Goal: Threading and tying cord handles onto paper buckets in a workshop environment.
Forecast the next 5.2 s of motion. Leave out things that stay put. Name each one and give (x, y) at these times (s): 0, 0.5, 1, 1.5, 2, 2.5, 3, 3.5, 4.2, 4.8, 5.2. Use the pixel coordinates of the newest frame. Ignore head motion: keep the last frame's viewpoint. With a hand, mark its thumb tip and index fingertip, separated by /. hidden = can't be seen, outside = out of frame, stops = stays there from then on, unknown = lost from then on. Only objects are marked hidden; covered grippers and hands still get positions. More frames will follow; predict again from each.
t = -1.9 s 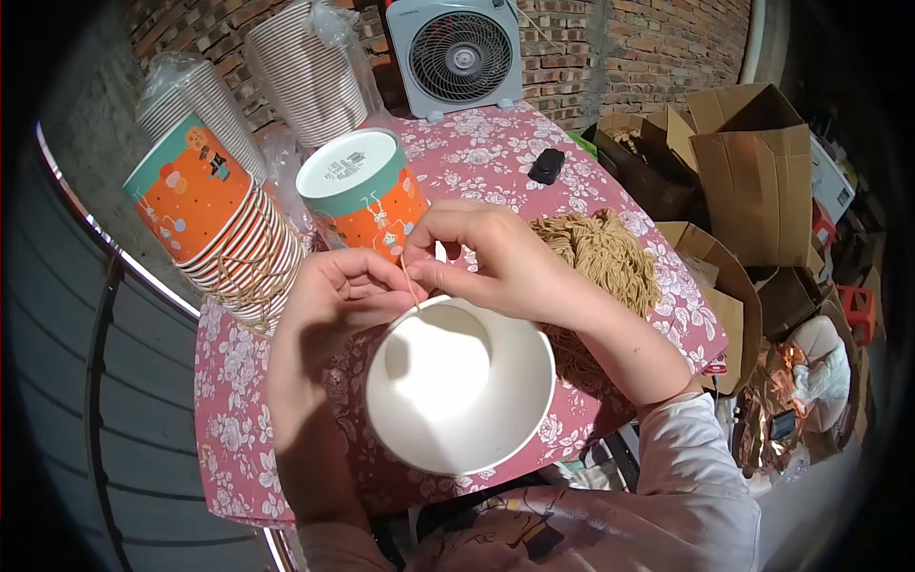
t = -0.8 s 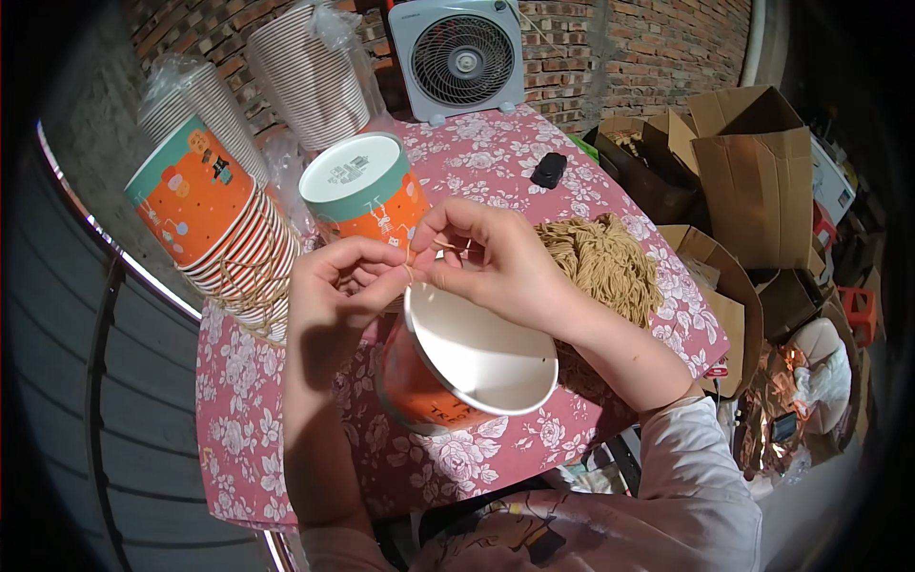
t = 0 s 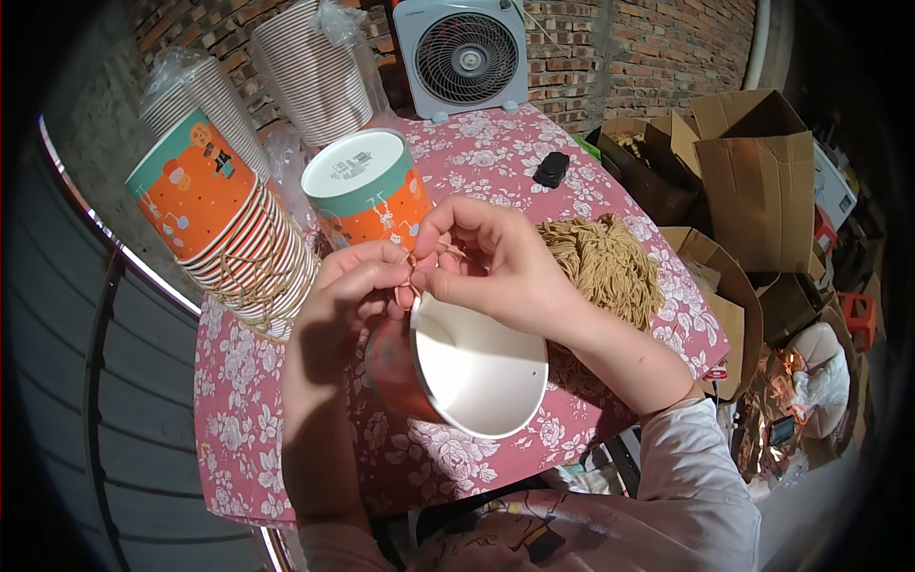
tan cord handle: (413, 265) (414, 269) (413, 287) (419, 266) (425, 262) (419, 269) (415, 276) (410, 284) (404, 291) stops
left hand: (397, 265)/(406, 278) (392, 263)/(409, 278) (401, 265)/(410, 283) (400, 285)/(411, 286) (407, 279)/(409, 279) (395, 267)/(408, 288) (400, 275)/(406, 281) (390, 286)/(399, 280) (392, 288)/(396, 284) (385, 291)/(381, 285) (383, 292)/(377, 282)
right hand: (423, 282)/(425, 262) (428, 283)/(431, 252) (432, 290)/(441, 264) (427, 276)/(445, 241) (433, 275)/(446, 242) (430, 279)/(444, 246) (427, 284)/(437, 251) (427, 296)/(433, 268) (423, 301)/(434, 274) (394, 312)/(420, 270) (398, 312)/(411, 272)

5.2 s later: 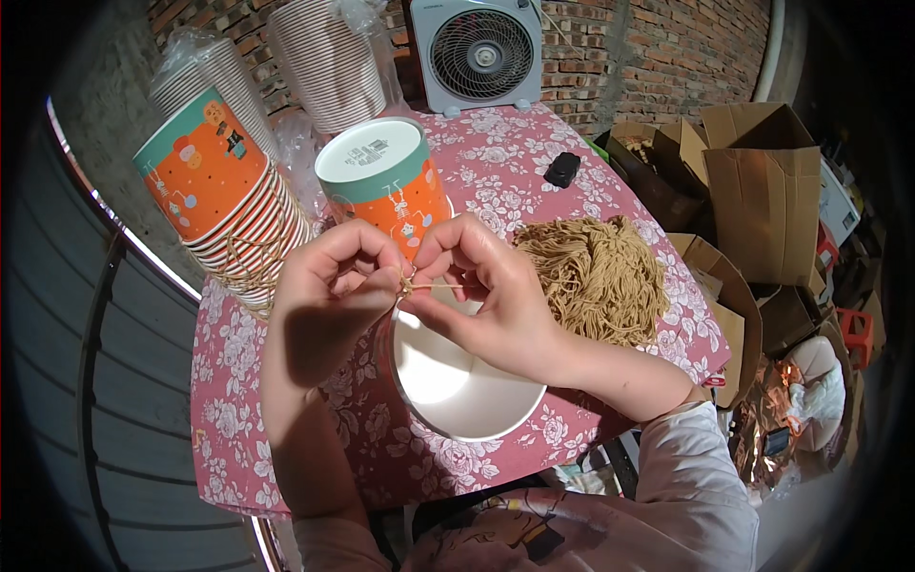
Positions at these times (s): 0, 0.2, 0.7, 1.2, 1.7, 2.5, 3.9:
orange and teal paper bucket: (460, 366) (460, 369) (467, 363) (440, 359) (430, 368) (436, 370) (384, 338)
tan cord handle: (415, 286) (413, 289) (444, 266) (469, 261) (503, 253) (523, 211) (443, 235)
left hand: (396, 281)/(391, 270) (396, 278)/(391, 275) (419, 273)/(409, 238) (435, 273)/(436, 268) (440, 284)/(444, 271) (460, 301)/(451, 290) (351, 277)/(343, 267)
right hand: (410, 301)/(426, 262) (411, 304)/(424, 263) (420, 281)/(441, 240) (509, 267)/(521, 238) (582, 228)/(593, 209) (592, 142)/(604, 136) (507, 211)/(518, 208)

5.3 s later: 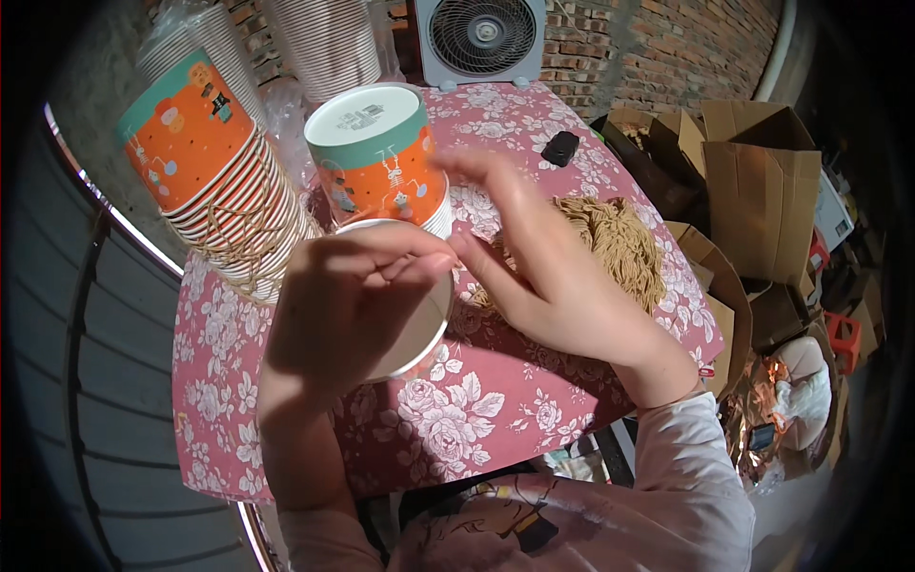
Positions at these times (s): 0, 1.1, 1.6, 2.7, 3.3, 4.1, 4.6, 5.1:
orange and teal paper bucket: (407, 322) (407, 322) (407, 322) (409, 325) (407, 328) (427, 338) (409, 348) (413, 343)
tan cord handle: (456, 263) (451, 267) (445, 307) (426, 262) (424, 269) (447, 260) (436, 273) (448, 280)
left hand: (432, 265)/(437, 258) (416, 272)/(420, 302) (414, 357)/(409, 326) (407, 259)/(421, 260) (411, 282)/(417, 284) (420, 268)/(416, 269) (412, 255)/(415, 240) (421, 308)/(418, 280)
right hand: (455, 249)/(447, 160) (455, 276)/(441, 258) (463, 299)/(455, 283) (440, 287)/(438, 269) (453, 291)/(445, 275) (458, 263)/(442, 201) (445, 274)/(441, 261) (455, 278)/(452, 274)

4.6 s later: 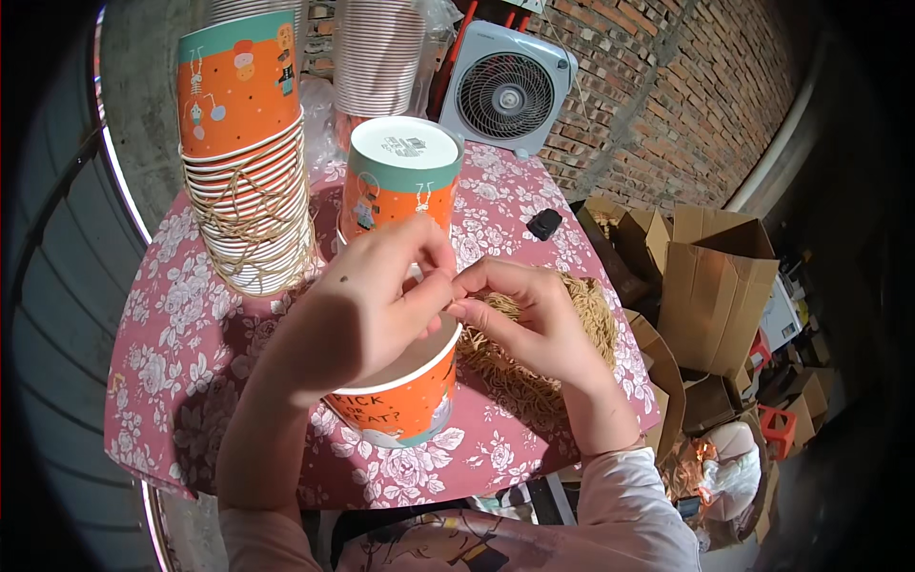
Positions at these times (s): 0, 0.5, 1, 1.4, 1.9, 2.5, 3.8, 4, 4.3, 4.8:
orange and teal paper bucket: (396, 369) (402, 364) (415, 352) (418, 352) (441, 350) (444, 358) (428, 346) (427, 341) (431, 337) (418, 345)
tan cord handle: (452, 305) (458, 313) (476, 281) (464, 275) (464, 271) (453, 278) (432, 268) (434, 270) (449, 283) (434, 273)
left hand: (440, 283)/(444, 271) (431, 332)/(431, 307) (464, 300)/(453, 302) (448, 269)/(441, 270) (451, 285)/(440, 282) (444, 283)/(430, 277) (429, 281)/(418, 264) (424, 274)/(415, 261) (431, 284)/(421, 278) (434, 281)/(431, 254)
right hand: (458, 308)/(455, 296) (465, 313)/(461, 309) (482, 262)/(477, 261) (481, 303)/(476, 304) (485, 269)/(487, 263) (476, 289)/(480, 277) (483, 284)/(481, 265) (478, 289)/(475, 271) (476, 285)/(482, 271) (465, 288)/(465, 273)

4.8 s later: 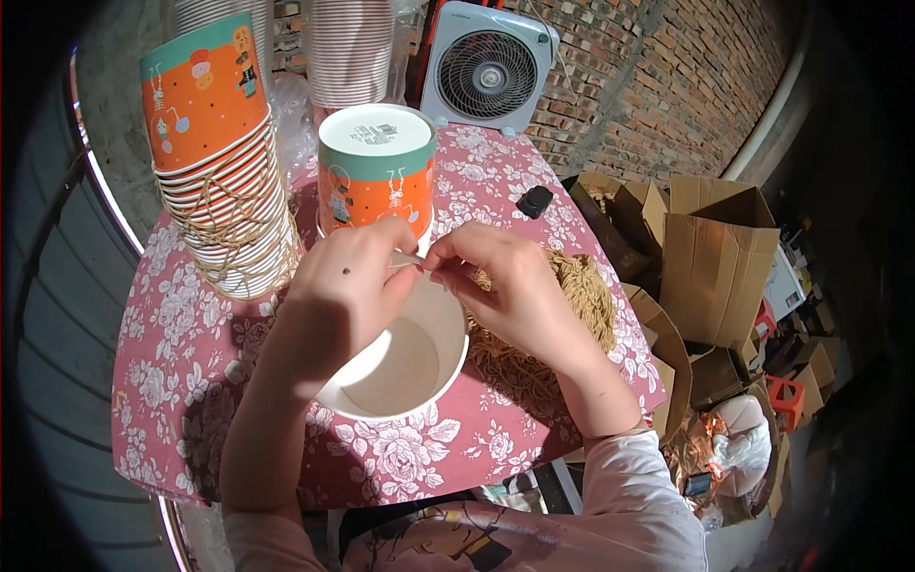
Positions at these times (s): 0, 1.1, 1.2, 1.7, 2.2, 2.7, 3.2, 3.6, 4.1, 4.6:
orange and teal paper bucket: (396, 340) (395, 350) (395, 351) (406, 360) (418, 357) (408, 361) (416, 363) (413, 364) (412, 365) (422, 371)
tan cord handle: (410, 263) (434, 289) (434, 292) (434, 309) (441, 307) (436, 303) (443, 290) (439, 301) (413, 324) (445, 302)
left hand: (412, 271)/(405, 243) (425, 290)/(413, 295) (425, 294)/(413, 299) (431, 298)/(434, 294) (435, 297)/(431, 294) (422, 307)/(427, 303) (425, 292)/(420, 283) (423, 295)/(426, 288) (424, 300)/(431, 291) (435, 295)/(434, 285)
right hand: (445, 276)/(443, 260) (448, 319)/(454, 302) (446, 322)/(454, 306) (450, 326)/(457, 314) (457, 327)/(462, 312) (452, 327)/(455, 312) (466, 304)/(469, 289) (454, 307)/(458, 295) (453, 315)/(455, 309) (460, 308)/(461, 303)

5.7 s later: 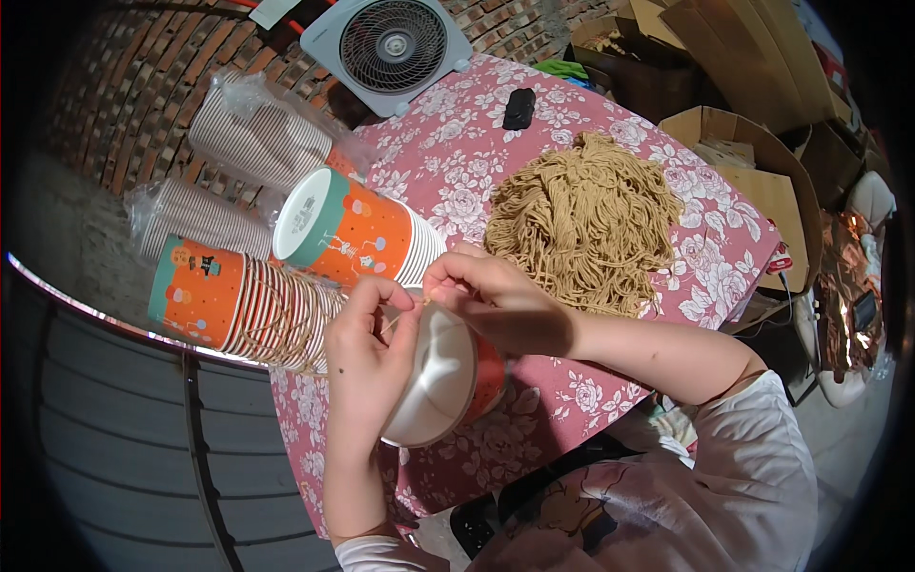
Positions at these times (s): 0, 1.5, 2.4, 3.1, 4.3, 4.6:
orange and teal paper bucket: (439, 375) (424, 379) (403, 405) (390, 439) (201, 401) (127, 372)
tan cord handle: (415, 306) (399, 332) (413, 347) (386, 412) (218, 442) (195, 444)
left hand: (411, 308)/(401, 304) (398, 338)/(392, 336) (391, 380)/(377, 352) (294, 420)/(270, 434) (190, 500)/(151, 429) (94, 390)/(71, 388)
right hand: (437, 297)/(436, 292) (435, 316)/(430, 312) (445, 350)/(432, 337) (461, 412)/(442, 393) (455, 355)/(409, 322) (460, 338)/(423, 305)

